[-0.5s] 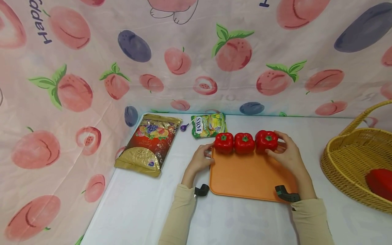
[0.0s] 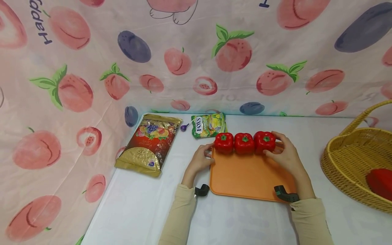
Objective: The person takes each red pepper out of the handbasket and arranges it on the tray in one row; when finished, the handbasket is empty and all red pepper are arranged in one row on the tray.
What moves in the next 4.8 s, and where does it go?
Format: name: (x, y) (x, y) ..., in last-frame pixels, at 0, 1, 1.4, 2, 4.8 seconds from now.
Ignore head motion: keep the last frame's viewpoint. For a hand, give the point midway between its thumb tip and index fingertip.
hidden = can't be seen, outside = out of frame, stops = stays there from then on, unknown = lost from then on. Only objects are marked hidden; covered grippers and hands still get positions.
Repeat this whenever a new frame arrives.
right hand: (269, 141) (278, 135) (293, 133) (336, 135) outside

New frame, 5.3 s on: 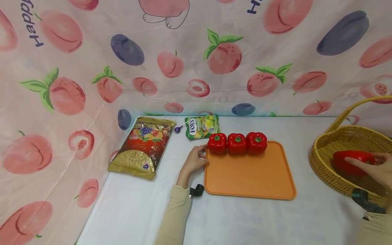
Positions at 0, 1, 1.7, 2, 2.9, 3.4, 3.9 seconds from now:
red bell pepper: (353, 163) (356, 154) (355, 149) (349, 146) (325, 138) (293, 138) (283, 142)
right hand: (367, 157) (363, 151) (365, 148) (354, 145) (329, 137) (296, 137) (284, 141)

